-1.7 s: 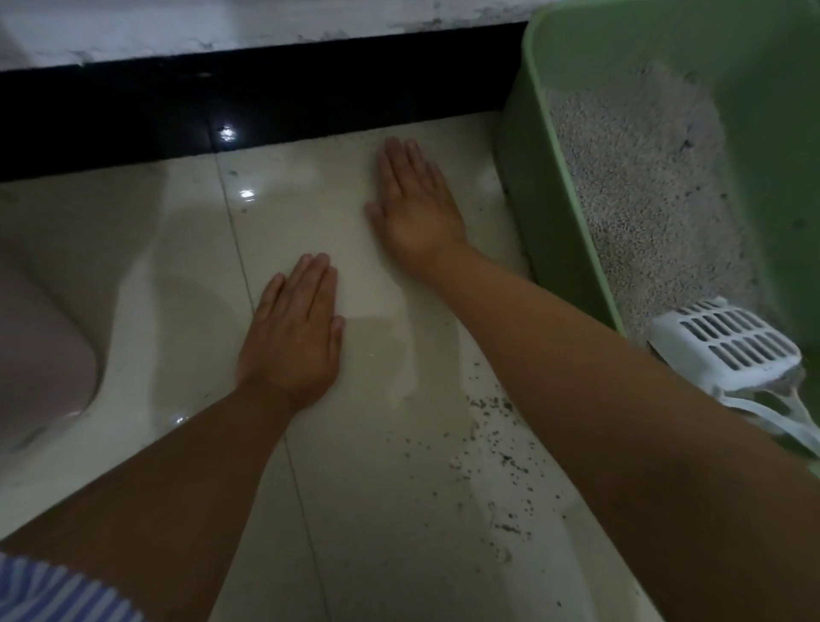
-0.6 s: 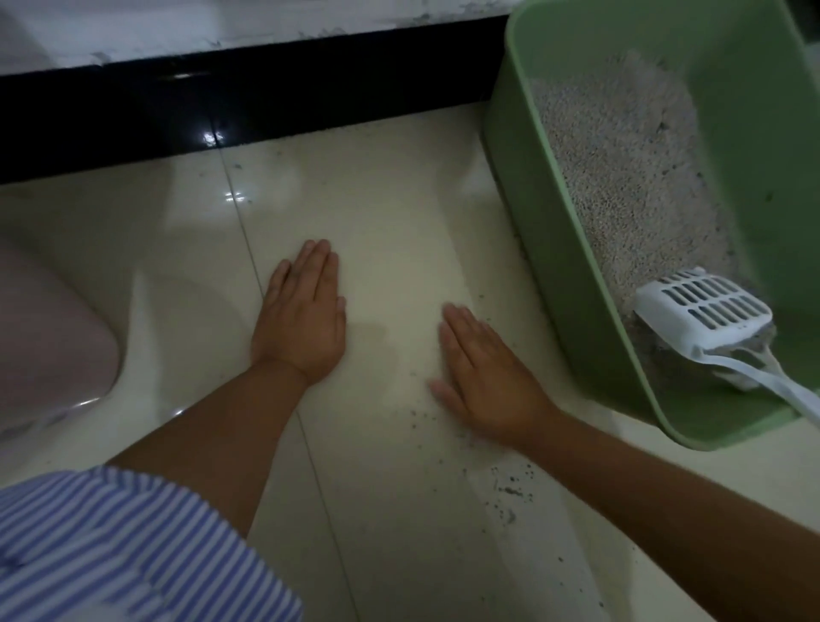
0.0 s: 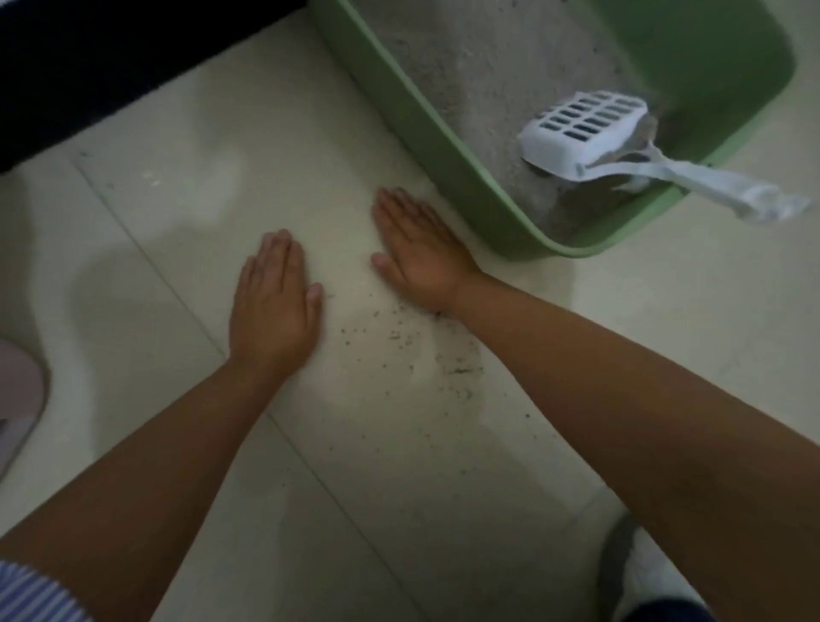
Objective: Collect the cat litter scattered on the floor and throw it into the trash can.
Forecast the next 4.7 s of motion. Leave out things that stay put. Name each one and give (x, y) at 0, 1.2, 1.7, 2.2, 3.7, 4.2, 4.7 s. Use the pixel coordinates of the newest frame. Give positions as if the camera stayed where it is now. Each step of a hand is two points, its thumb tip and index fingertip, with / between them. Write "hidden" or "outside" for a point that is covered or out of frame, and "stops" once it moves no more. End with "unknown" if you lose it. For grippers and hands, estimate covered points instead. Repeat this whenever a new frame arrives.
gray cat litter granules: (429, 349) (462, 358) (398, 394) (386, 407) (466, 390) (435, 377) (411, 377)
left hand: (317, 284)/(289, 252) (438, 355)/(426, 318) (298, 377)/(275, 342) (303, 383)/(279, 348) (459, 363)/(448, 323) (425, 400)/(416, 356) (385, 426)/(410, 401)
right hand: (372, 246)/(373, 191) (501, 363)/(503, 304) (396, 323)/(411, 282) (380, 411)/(380, 350) (512, 403)/(524, 332) (514, 388)/(520, 333) (517, 392)/(519, 328)

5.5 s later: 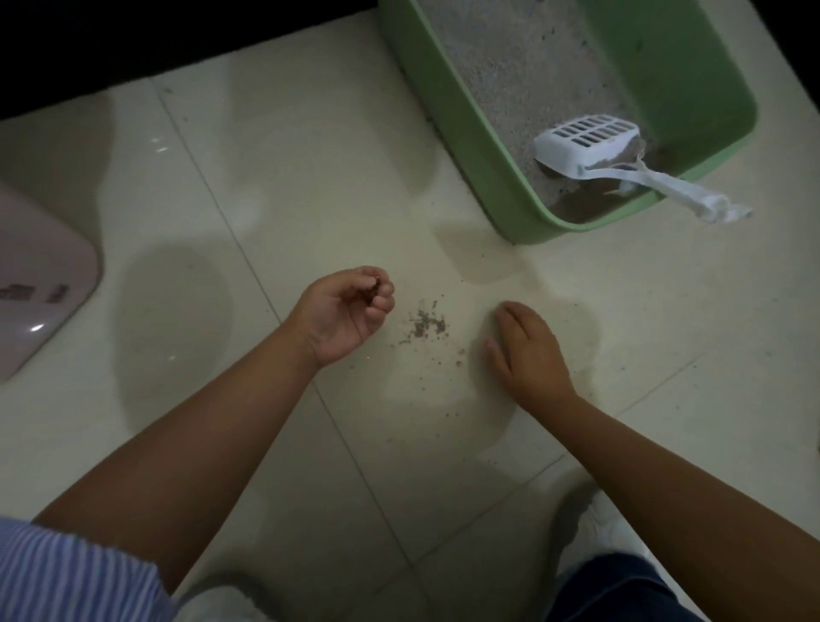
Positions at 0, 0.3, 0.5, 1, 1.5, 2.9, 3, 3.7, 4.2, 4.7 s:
gray cat litter granules: (375, 290) (321, 311) (311, 332) (329, 358) (325, 353) (326, 365) (329, 365) (317, 361) (329, 350) (319, 369)
left hand: (395, 288)/(392, 284) (332, 298)/(333, 312) (326, 318)/(327, 326) (331, 326)/(362, 336) (321, 320)/(356, 334) (330, 336)/(353, 349) (334, 337)/(356, 348) (317, 331)/(341, 343) (327, 323)/(348, 334) (323, 340)/(341, 353)
right hand: (484, 342)/(499, 329) (412, 320)/(433, 294) (405, 340)/(415, 328) (417, 342)/(431, 304) (442, 337)/(437, 339) (444, 354)/(445, 331) (444, 359)/(443, 314) (450, 342)/(439, 338) (415, 303)/(415, 306) (417, 344)/(424, 350)

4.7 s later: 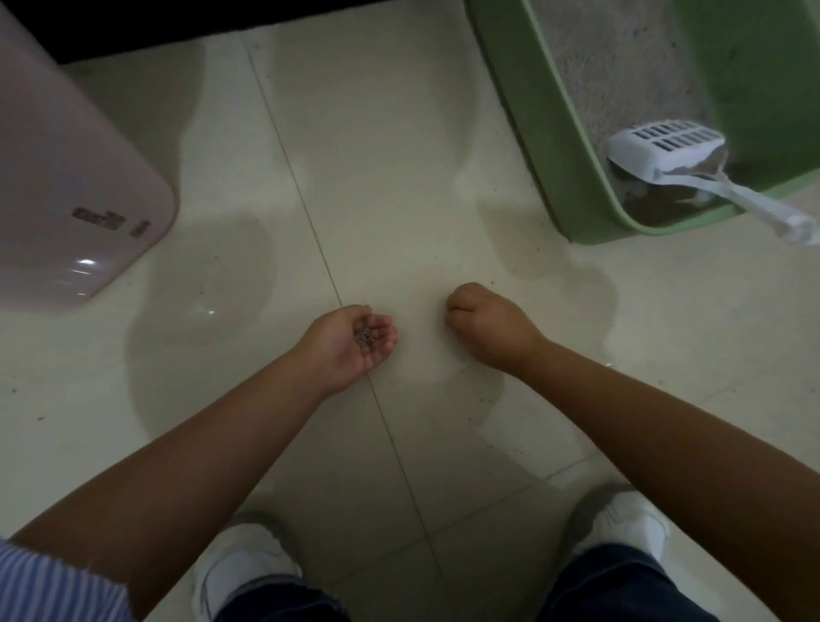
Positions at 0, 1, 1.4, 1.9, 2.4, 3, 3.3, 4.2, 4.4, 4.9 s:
gray cat litter granules: (365, 336) (370, 340) (376, 342) (377, 362) (372, 354) (385, 356) (383, 354) (386, 355) (384, 353) (400, 354)
left hand: (372, 309)/(390, 324) (363, 309)/(401, 325) (368, 316)/(405, 332) (373, 335)/(407, 348) (372, 330)/(403, 342) (389, 330)/(416, 344) (388, 327)/(414, 342) (392, 331)/(417, 344) (389, 330)/(415, 343) (396, 327)/(428, 346)
right hand: (461, 326)/(465, 335) (515, 352)/(502, 339) (433, 322)/(429, 321) (470, 347)/(473, 346) (471, 312)/(474, 301) (491, 334)/(504, 289) (493, 332)/(496, 333) (494, 331)/(497, 330) (501, 335)/(499, 340) (487, 328)/(481, 332)

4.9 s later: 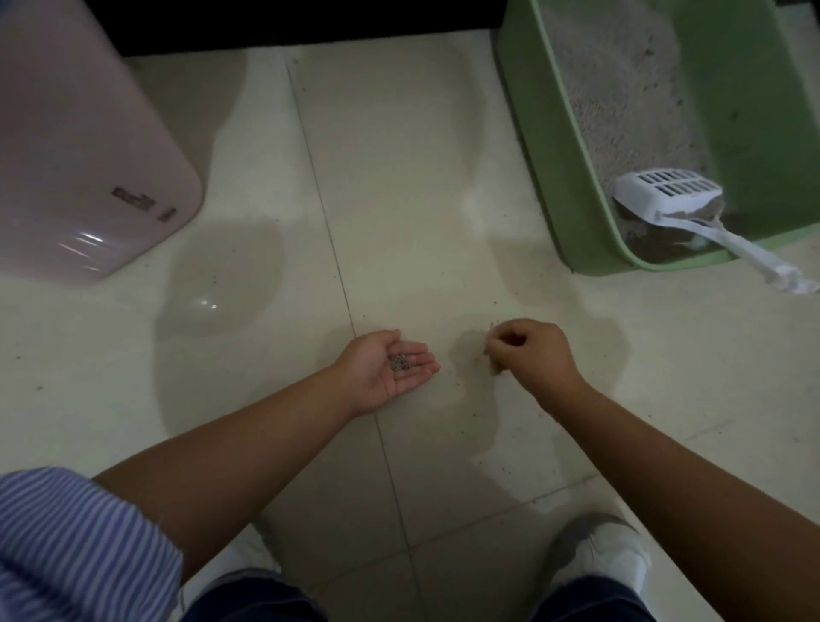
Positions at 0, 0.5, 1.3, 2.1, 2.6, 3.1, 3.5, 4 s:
gray cat litter granules: (400, 362) (366, 373) (389, 392) (408, 384) (391, 378) (390, 380) (393, 377) (397, 377)
left hand: (398, 335)/(428, 356) (374, 349)/(402, 364) (397, 366)/(420, 382) (410, 355)/(436, 374) (398, 354)/(418, 368) (398, 356)/(418, 371) (402, 353)/(423, 367) (399, 351)/(426, 367)
right hand: (486, 345)/(480, 348) (446, 375)/(451, 368) (496, 377)/(496, 376) (464, 357)/(456, 352) (495, 367)/(502, 375) (505, 380)/(512, 381) (520, 407)/(516, 392) (467, 354)/(464, 357)

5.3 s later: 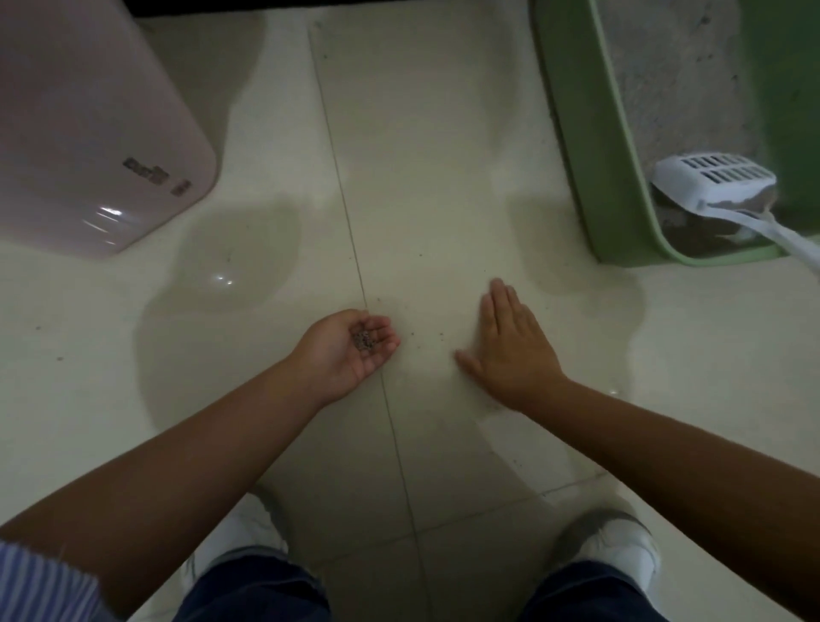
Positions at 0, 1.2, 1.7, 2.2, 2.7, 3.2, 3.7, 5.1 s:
gray cat litter granules: (364, 339) (370, 340) (354, 335) (392, 349) (404, 360) (408, 366) (406, 360) (416, 368)
left hand: (372, 316)/(388, 325) (377, 319)/(396, 323) (359, 314)/(375, 314) (398, 329)/(417, 334) (413, 340)/(429, 346) (418, 345)/(436, 352) (412, 337)/(433, 349) (422, 345)/(438, 356)
right hand: (455, 345)/(488, 285) (429, 355)/(456, 299) (452, 380)/(488, 321) (511, 347)/(510, 346) (529, 368)/(539, 345) (535, 373)/(531, 373) (540, 350)/(528, 345) (530, 367)/(527, 354)

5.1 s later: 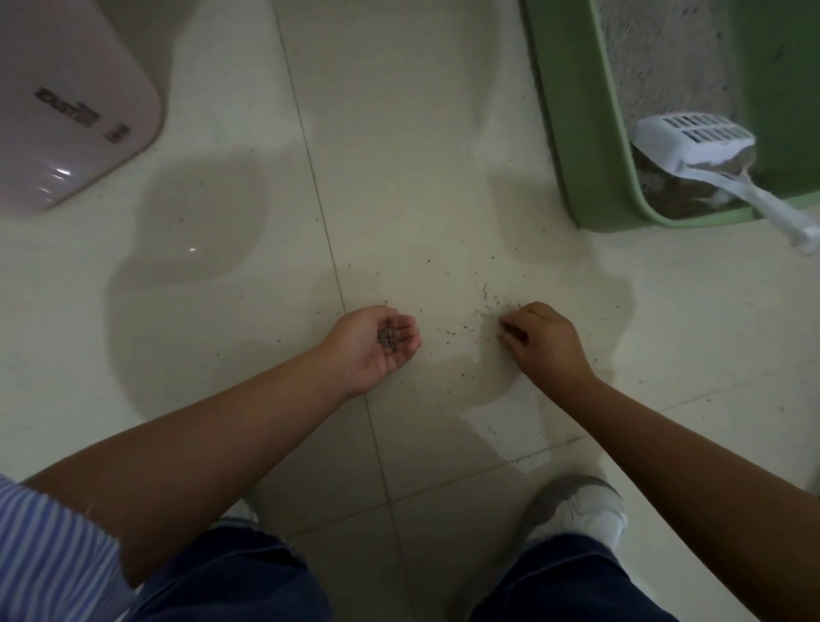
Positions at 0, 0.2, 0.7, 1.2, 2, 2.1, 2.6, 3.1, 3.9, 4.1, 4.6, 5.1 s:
gray cat litter granules: (389, 337) (386, 340) (376, 339) (386, 350) (374, 341) (375, 339) (333, 359) (266, 309) (355, 301) (380, 305) (391, 314) (421, 338)
left hand: (397, 314)/(412, 325) (395, 316)/(411, 327) (384, 317)/(401, 328) (397, 329)/(411, 342) (385, 319)/(403, 330) (383, 316)/(407, 328) (337, 334)/(353, 343) (264, 275)/(281, 281) (355, 275)/(379, 281) (383, 282)/(407, 286) (395, 289)/(422, 296) (425, 309)/(456, 326)
right hand: (506, 337)/(504, 324) (514, 340)/(513, 343) (520, 319)/(511, 316) (513, 325)/(513, 319) (517, 333)/(507, 325) (513, 328)/(501, 326) (422, 315)/(422, 324) (344, 352)/(351, 284) (406, 324)/(430, 275) (458, 358)/(489, 316) (467, 344)/(473, 303) (484, 350)/(509, 318)

